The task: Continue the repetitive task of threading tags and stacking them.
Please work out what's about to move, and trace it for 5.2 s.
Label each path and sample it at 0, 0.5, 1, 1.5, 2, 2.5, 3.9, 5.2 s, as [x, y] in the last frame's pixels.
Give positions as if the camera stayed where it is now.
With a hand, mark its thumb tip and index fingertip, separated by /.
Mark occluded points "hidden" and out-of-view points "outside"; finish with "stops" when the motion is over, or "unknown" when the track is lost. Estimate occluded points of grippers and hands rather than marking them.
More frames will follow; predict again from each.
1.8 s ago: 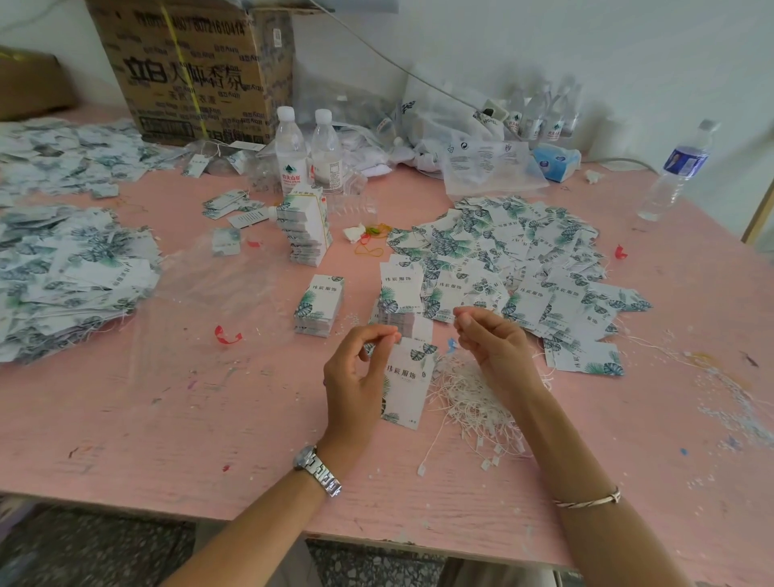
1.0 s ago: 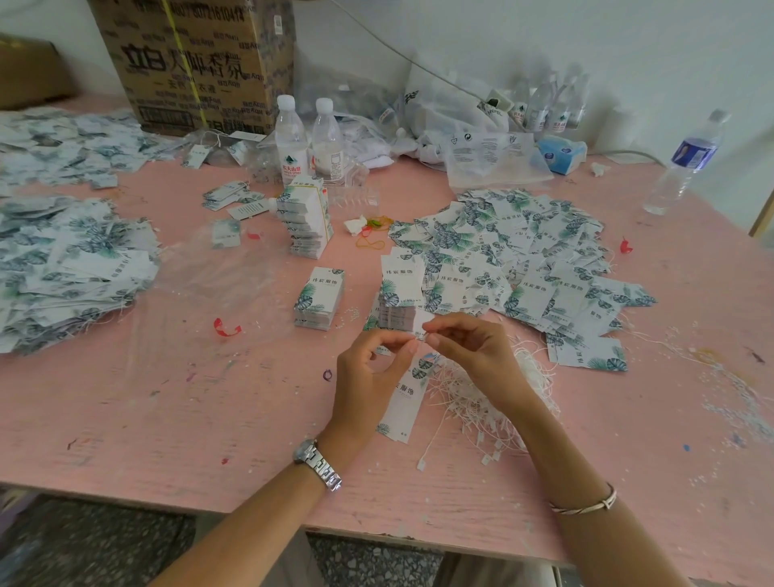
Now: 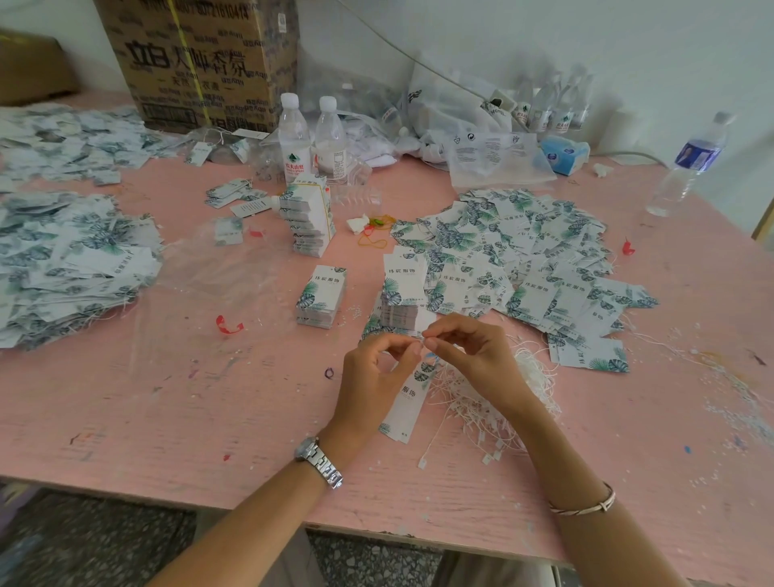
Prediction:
leaf-print paper tag with string: [406, 398] [406, 401] [405, 404] [405, 409] [407, 409] [409, 402] [420, 345] [563, 304]
left hand: [417, 347]/[417, 344] [415, 345]/[414, 349] [423, 352]/[423, 351] [426, 355]/[425, 356] [428, 354]/[425, 356] [402, 336]/[416, 338] [385, 328]/[379, 318] [402, 338]/[400, 331]
right hand: [426, 341]/[423, 334] [422, 344]/[422, 341] [427, 353]/[424, 347] [427, 354]/[424, 349] [428, 352]/[423, 347] [457, 322]/[454, 315] [435, 353]/[441, 334] [483, 319]/[481, 313]

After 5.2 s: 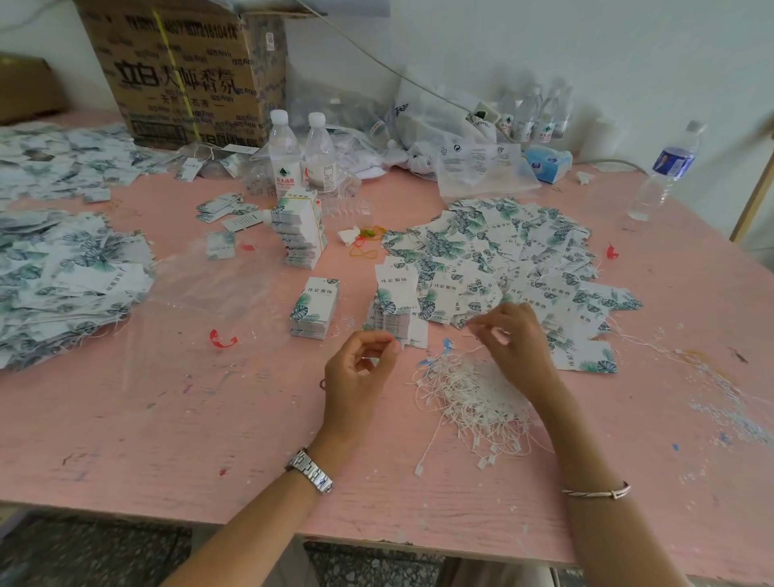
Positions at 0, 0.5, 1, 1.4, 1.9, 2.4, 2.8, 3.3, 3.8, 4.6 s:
white tag string: hidden hidden [423, 351] [438, 353] [470, 357] [483, 345] [491, 339] [425, 356] [420, 359] [443, 339]
left hand: [395, 346]/[393, 340] [406, 352]/[404, 343] [420, 363]/[418, 341] [441, 376]/[435, 376] [441, 384]/[443, 379] [441, 395]/[432, 388] [432, 387]/[419, 388] [421, 365]/[421, 352] [417, 360]/[413, 351] [386, 308]/[390, 326]
right hand: [474, 325]/[472, 320] [419, 369]/[418, 363] [419, 345]/[420, 349] [440, 328]/[434, 338] [520, 295]/[514, 297] [519, 294]/[516, 296] [513, 292]/[508, 296] [423, 356]/[424, 343] [418, 357]/[421, 362] [442, 330]/[442, 341]

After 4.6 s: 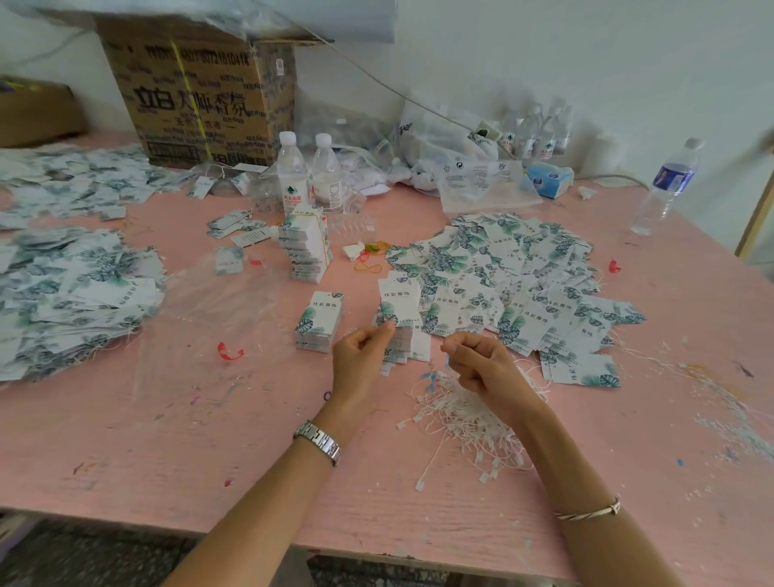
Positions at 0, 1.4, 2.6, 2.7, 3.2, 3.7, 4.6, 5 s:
leaf-print paper tag: [399, 301] [395, 299] [426, 340] [427, 340] [431, 337] [418, 350] [420, 371] [390, 373]
leaf-print paper tag: [321, 313] [321, 313] [321, 313] [323, 313] [314, 307] [383, 333] [405, 372] [390, 372]
white tag string: [444, 352] [448, 334] hidden hidden hidden hidden hidden [432, 339]
left hand: [389, 321]/[393, 339] [378, 315]/[387, 337] [311, 314]/[294, 321] [308, 312]/[297, 323] [300, 305]/[297, 318] [367, 345]/[371, 348] [390, 337]/[381, 370] [375, 338]/[385, 357]
right hand: [443, 343]/[443, 354] [451, 332]/[448, 340] [449, 339]/[443, 339] [448, 339]/[443, 339] [451, 337]/[447, 337] [438, 343]/[432, 345] [420, 359]/[419, 363] [438, 337]/[434, 350]

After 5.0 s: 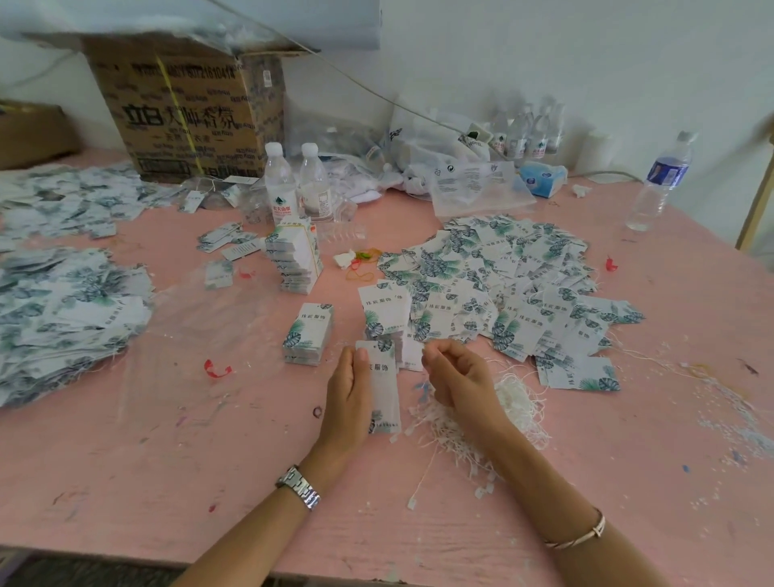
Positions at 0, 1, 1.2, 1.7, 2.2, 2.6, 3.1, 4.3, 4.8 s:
leaf-print paper tag: [380, 386] [410, 404] [407, 405] [406, 414] [404, 410] [400, 421] [394, 429] [394, 435] [394, 436]
leaf-print paper tag: [377, 386] [407, 404] [404, 405] [404, 415] [402, 411] [398, 421] [392, 429] [392, 436] [392, 437]
white tag string: [422, 349] hidden hidden [418, 368] [433, 355] [415, 363] [411, 374] stops
left hand: [364, 350]/[375, 368] [402, 360]/[405, 377] [404, 361]/[390, 353] [397, 372]/[389, 376] [383, 360]/[381, 366] [398, 365]/[402, 353] [402, 364]/[403, 360] [415, 370]/[415, 371] [414, 376]/[412, 378]
right hand: [427, 347]/[424, 360] [414, 367]/[407, 371] [413, 363]/[409, 371] [432, 358]/[429, 350] [471, 333]/[469, 328] [432, 352]/[416, 341] [422, 360]/[413, 357] [419, 360]/[414, 366] [417, 367]/[414, 373]

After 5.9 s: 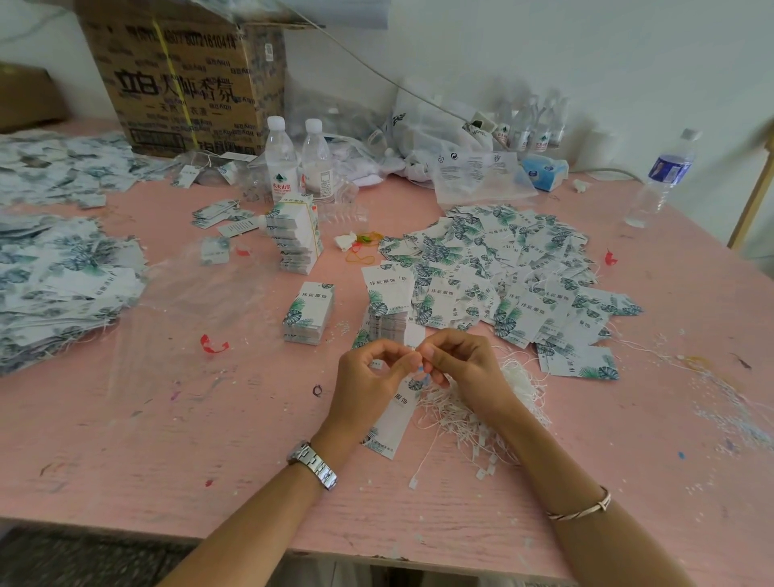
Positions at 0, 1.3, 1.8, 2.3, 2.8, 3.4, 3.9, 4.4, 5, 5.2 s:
leaf-print paper tag: [393, 416] [436, 391] [407, 347] [427, 319] [556, 313] hidden hidden hidden hidden hidden
leaf-print paper tag: [392, 416] [434, 391] [406, 347] [426, 319] [555, 313] hidden hidden hidden hidden hidden
white tag string: [418, 361] [453, 332] hidden hidden hidden hidden hidden hidden hidden hidden
white tag string: hidden hidden hidden hidden hidden hidden [438, 368] [426, 357] [449, 343] [479, 346]
left hand: [419, 357]/[414, 361] [418, 356]/[419, 351] [376, 325]/[376, 323] [371, 324]/[372, 321] [398, 336]/[401, 334] [428, 360]/[423, 360] [430, 375]/[430, 360] [419, 357]/[412, 348] [407, 349]/[403, 341] [405, 344]/[401, 340]
right hand: [421, 348]/[418, 355] [479, 308]/[473, 308] [419, 341]/[426, 327] [450, 328]/[442, 318] [532, 316]/[538, 304] [477, 320]/[476, 319] [452, 329]/[452, 339] [426, 363]/[431, 363] [464, 349]/[464, 354] [489, 331]/[490, 336]

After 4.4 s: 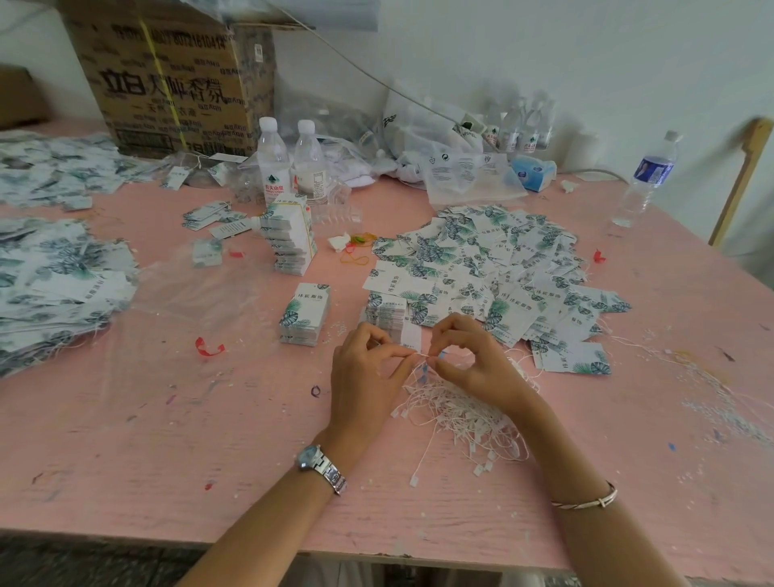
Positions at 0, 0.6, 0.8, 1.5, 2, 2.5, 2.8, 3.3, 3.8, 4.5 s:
white tag string: [423, 356] [446, 342] [476, 344] [405, 349] [409, 353] [439, 329] [479, 303] hidden hidden hidden
leaf-print paper tag: [398, 283] [398, 283] [398, 283] [398, 283] [398, 283] [398, 283] [398, 283] [418, 275] [460, 342] [447, 339]
left hand: [417, 356]/[410, 347] [405, 348]/[400, 341] [402, 344]/[398, 339] [405, 341]/[404, 353] [410, 340]/[413, 355] [398, 336]/[398, 318] [421, 310]/[424, 295] [430, 290]/[426, 296] [430, 360]/[437, 356] [300, 308]/[270, 300]
right hand: [424, 361]/[428, 362] [461, 347]/[461, 352] [485, 329]/[487, 334] [405, 355]/[405, 345] [414, 352]/[411, 356] [442, 326]/[444, 331] [481, 305]/[489, 313] [474, 306]/[484, 317] [452, 315]/[448, 317] [443, 323]/[443, 325]

